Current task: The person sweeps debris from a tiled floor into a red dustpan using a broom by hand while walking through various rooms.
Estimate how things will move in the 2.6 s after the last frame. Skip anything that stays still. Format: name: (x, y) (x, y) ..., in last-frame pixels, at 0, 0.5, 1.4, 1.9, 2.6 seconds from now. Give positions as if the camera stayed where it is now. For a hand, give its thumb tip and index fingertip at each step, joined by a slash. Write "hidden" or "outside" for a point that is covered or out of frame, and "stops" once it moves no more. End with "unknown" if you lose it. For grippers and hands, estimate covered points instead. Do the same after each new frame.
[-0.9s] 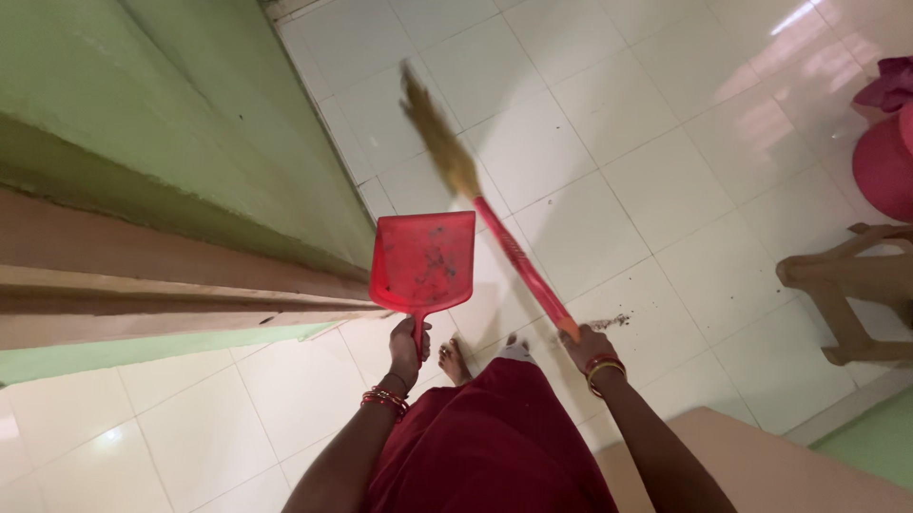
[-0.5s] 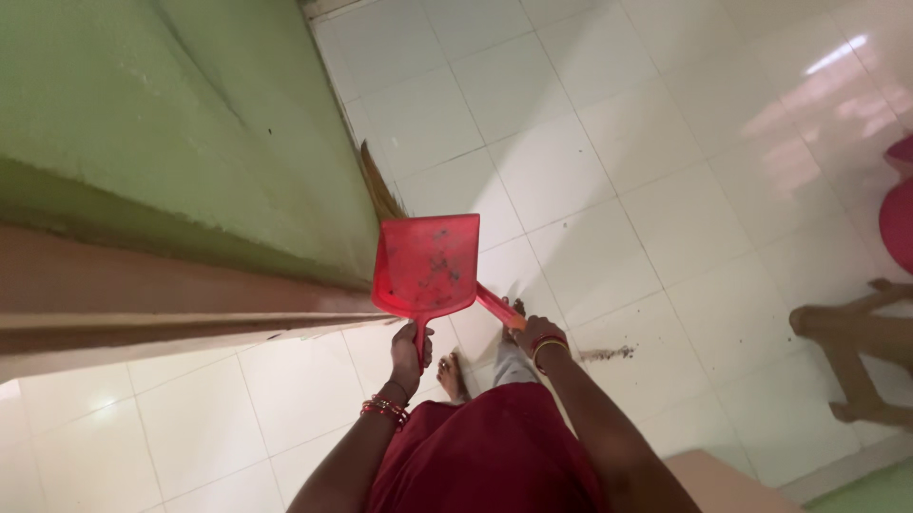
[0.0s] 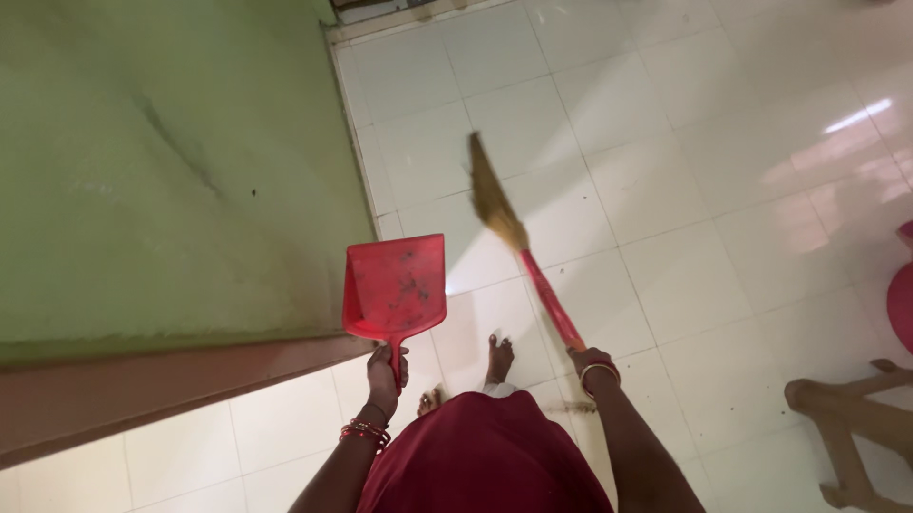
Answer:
red plastic dustpan: (395, 288) (406, 259) (390, 201) (376, 162) (363, 128)
grass broom with red handle: (524, 251) (483, 205) (527, 175) (436, 112) (482, 121)
left hand: (383, 345)/(404, 352) (404, 316)/(422, 322) (388, 249)/(407, 257) (372, 208)/(391, 217) (356, 174)/(375, 184)
right hand: (565, 345)/(580, 365) (557, 321)/(575, 318) (570, 261)/(590, 275) (496, 219)/(515, 225) (511, 199)/(520, 210)

